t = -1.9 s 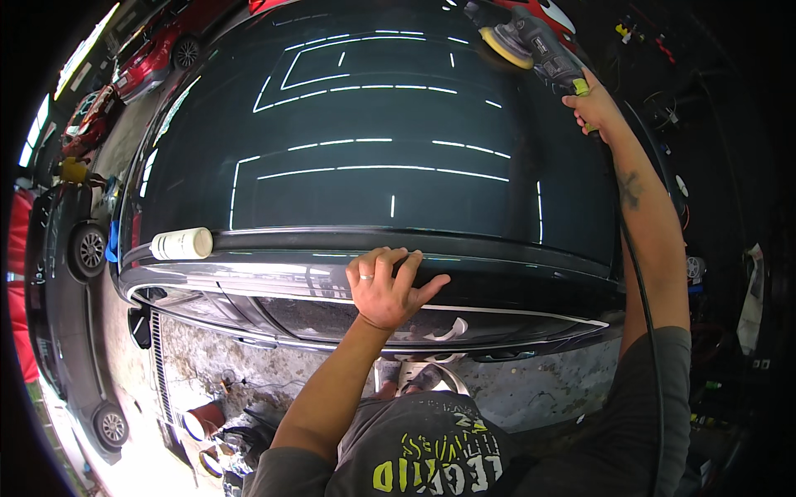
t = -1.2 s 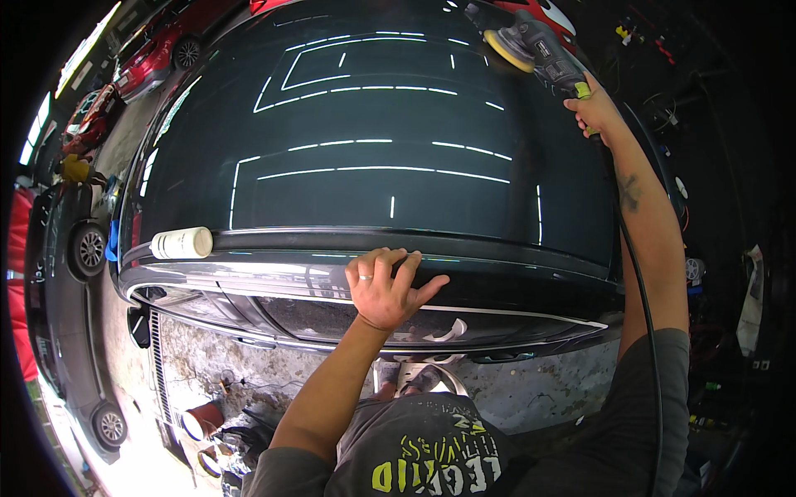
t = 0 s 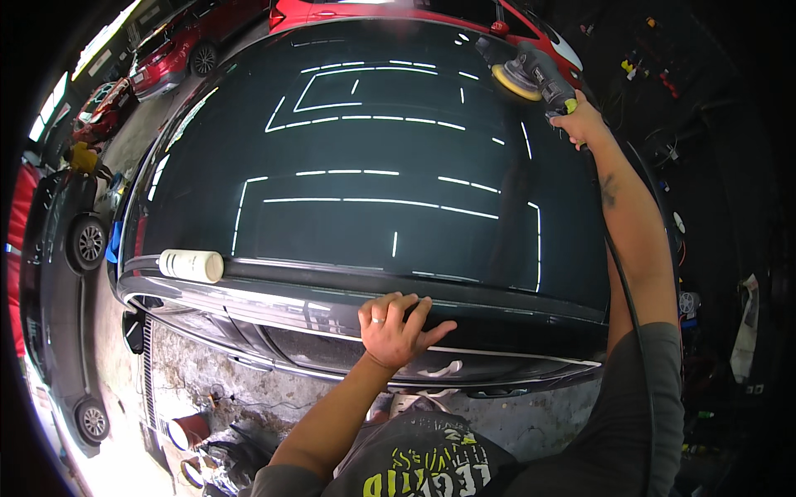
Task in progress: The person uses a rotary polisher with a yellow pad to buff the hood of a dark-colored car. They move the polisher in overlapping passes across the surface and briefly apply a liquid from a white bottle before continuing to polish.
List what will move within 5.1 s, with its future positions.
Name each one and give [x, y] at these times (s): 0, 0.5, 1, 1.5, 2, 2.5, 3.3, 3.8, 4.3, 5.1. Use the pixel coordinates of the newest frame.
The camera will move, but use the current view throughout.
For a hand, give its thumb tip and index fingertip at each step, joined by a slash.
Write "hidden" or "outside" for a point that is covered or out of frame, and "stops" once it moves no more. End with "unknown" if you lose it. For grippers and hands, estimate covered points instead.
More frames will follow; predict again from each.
rotary polisher with yellow pad: [542, 77] [482, 54] [385, 50] [419, 79] [555, 140] [533, 94] [416, 52] [547, 107] [472, 109] [556, 149]
right hand: [555, 119]/[577, 89] [518, 98]/[523, 60] [427, 89]/[431, 43] [487, 147]/[485, 87] [594, 234]/[604, 171] [558, 170]/[575, 119] [457, 107]/[454, 63] [569, 177]/[583, 126] [498, 163]/[512, 107] [570, 229]/[595, 178]

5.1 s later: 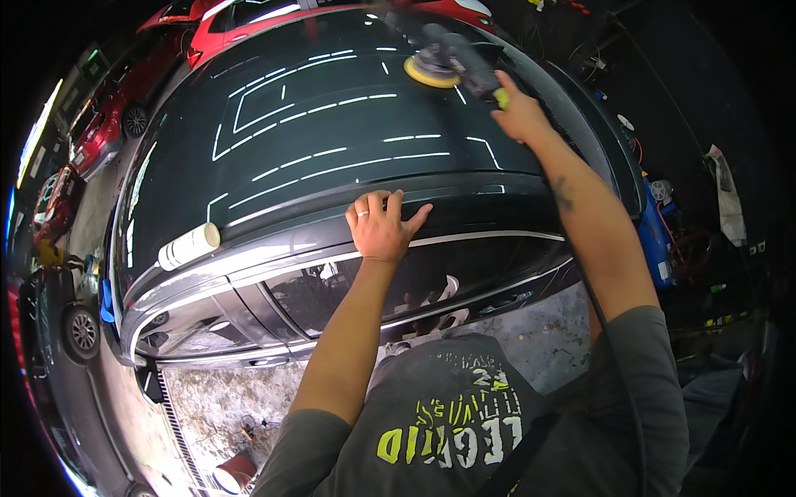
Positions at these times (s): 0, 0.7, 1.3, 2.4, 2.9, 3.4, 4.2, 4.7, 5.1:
rotary polisher with yellow pad: [461, 61] [400, 79] [390, 77] [399, 104] [313, 149] [503, 145] [410, 157] [394, 160] [477, 154]
left hand: [426, 206]/[400, 194] [429, 205]/[403, 191] [428, 204]/[403, 192] [389, 98]/[409, 114] [305, 133]/[335, 134] [505, 140]/[510, 151] [411, 145]/[424, 149] [388, 146]/[403, 148] [483, 146]/[489, 152]
right hand: [497, 115]/[501, 72] [446, 124]/[440, 74] [443, 124]/[433, 74] [460, 175]/[454, 112] [387, 231]/[358, 158] [516, 242]/[536, 195] [453, 254]/[460, 197] [432, 251]/[456, 193] [508, 193]/[502, 212]

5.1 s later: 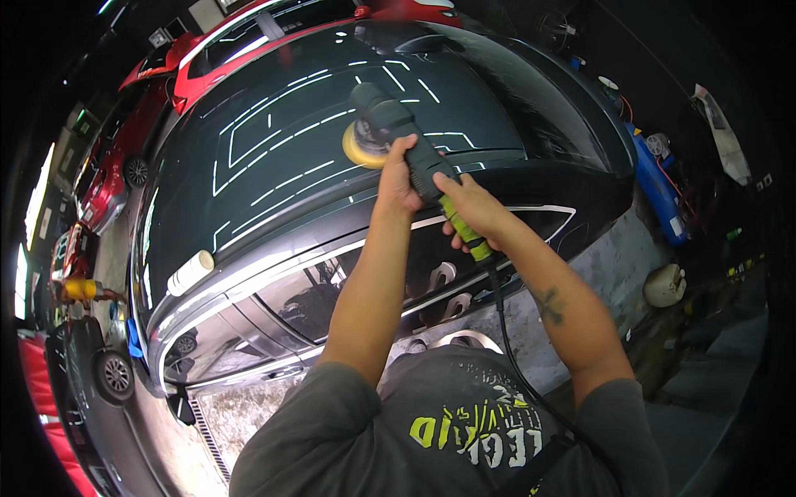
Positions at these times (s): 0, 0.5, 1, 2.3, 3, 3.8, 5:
rotary polisher with yellow pad: [405, 145] [401, 144] [342, 143] outside outside outside [162, 449]
white polish bottle: [190, 272] [190, 272] [190, 272] [190, 272] [183, 236] [288, 233] [676, 152]
left hand: [410, 137]/[424, 141] [411, 141]/[424, 145] [353, 147]/[378, 138] outside/[183, 479] outside outside [171, 490]/[112, 426]
right hand: [436, 174]/[444, 193] [442, 176]/[445, 196] [419, 188]/[416, 203] [226, 330]/[216, 303] [222, 254]/[207, 213] [341, 231]/[300, 192] [652, 180]/[670, 163]

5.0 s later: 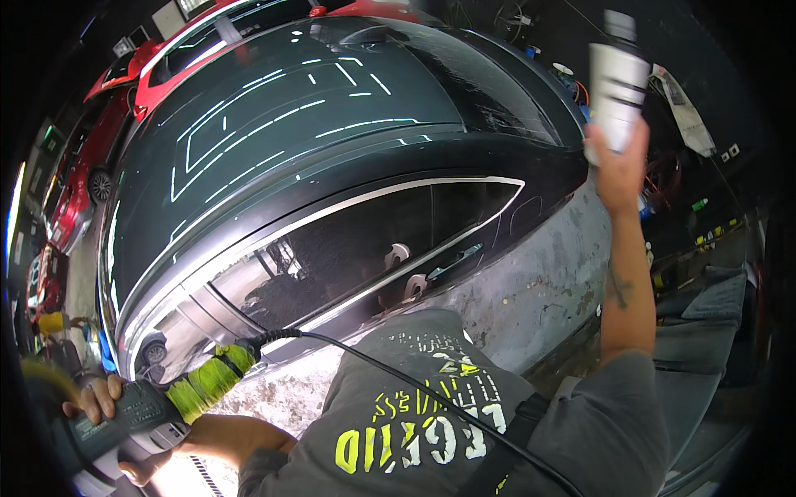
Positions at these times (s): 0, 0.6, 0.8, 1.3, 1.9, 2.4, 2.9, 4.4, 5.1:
rotary polisher with yellow pad: [118, 425] [98, 405] [92, 405] [106, 416] [122, 448] [149, 474] outside [156, 463] [423, 211]
white polish bottle: [616, 97] [586, 211] [624, 243] [490, 183] [354, 226] [320, 211] [315, 186] [145, 267] [145, 267]
left hand: [128, 469]/[72, 400] [105, 450]/[52, 371] [105, 456]/[49, 376] [119, 480]/[50, 388] outside/[69, 424] outside/[94, 454] outside [192, 467]/[135, 424] [449, 245]/[446, 215]
right hand: [594, 127]/[613, 112] [587, 212]/[574, 208] [616, 228]/[609, 229] [480, 226]/[504, 185] [388, 257]/[377, 200] [364, 231]/[345, 182] [357, 197]/[335, 157] [294, 405]/[225, 355] [456, 295]/[460, 283]

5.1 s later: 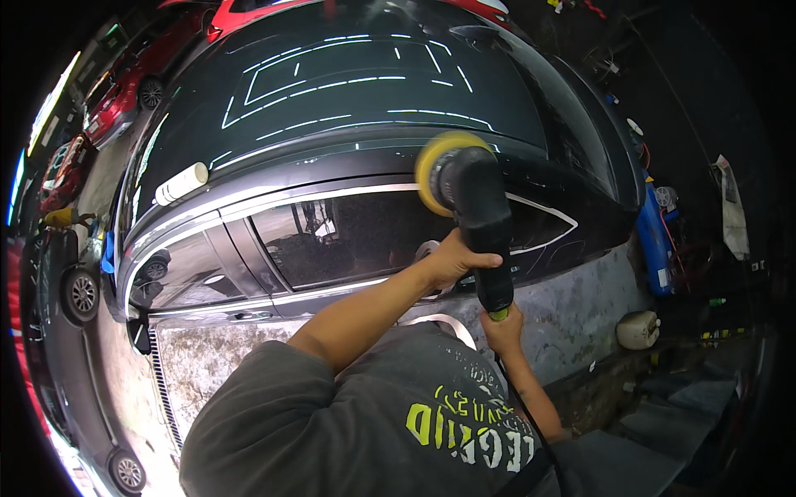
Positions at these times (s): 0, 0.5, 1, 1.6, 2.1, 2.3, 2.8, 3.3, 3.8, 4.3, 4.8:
rotary polisher with yellow pad: [481, 219] [454, 214] [382, 210] [476, 208] [535, 224] [532, 223] [500, 207] [551, 229] [533, 221] [525, 218] [570, 213]
left hand: [502, 260]/[504, 230] [476, 241]/[471, 220] [411, 233]/[408, 206] [491, 238]/[491, 222] [547, 244]/[543, 228] [546, 243]/[541, 228] [515, 229]/[511, 218] [561, 249]/[557, 237] [546, 246]/[540, 230] [541, 241]/[537, 228] [583, 232]/[574, 226]
right hand: [483, 308]/[490, 297] [444, 295]/[452, 286] [413, 287]/[422, 267] [471, 280]/[454, 279] [512, 278]/[489, 281] [509, 278]/[485, 284] [494, 273]/[476, 268] [524, 278]/[502, 280] [512, 280]/[489, 283] [501, 271]/[488, 275] [559, 265]/[543, 285]

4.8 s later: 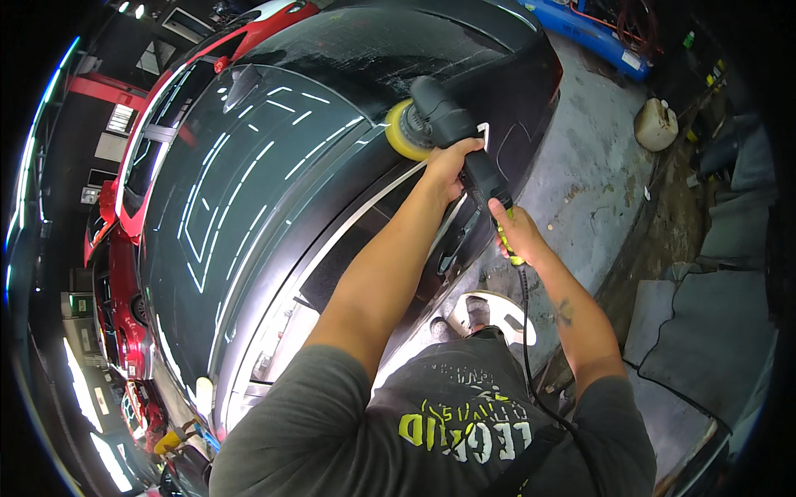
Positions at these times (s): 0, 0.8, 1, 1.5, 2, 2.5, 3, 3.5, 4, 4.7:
rotary polisher with yellow pad: [454, 137] [402, 185] [449, 149] [381, 207] [410, 184] [415, 179] [331, 277] [283, 350] [276, 358] [317, 343]
left hand: [482, 142]/[474, 140] [428, 196]/[418, 185] [474, 165]/[464, 152] [410, 227]/[400, 209] [437, 200]/[425, 184] [445, 205]/[429, 188] [356, 292]/[350, 271] [290, 357]/[278, 330] [281, 367]/[271, 341] [326, 350]/[316, 327]
right hand: [489, 200]/[498, 225] [431, 253]/[437, 265] [462, 218]/[459, 242] [406, 281]/[414, 283] [430, 257]/[435, 269] [448, 255]/[457, 279] [398, 320]/[406, 295] [347, 361]/[353, 325] [341, 362]/[346, 329] [382, 352]/[374, 322]

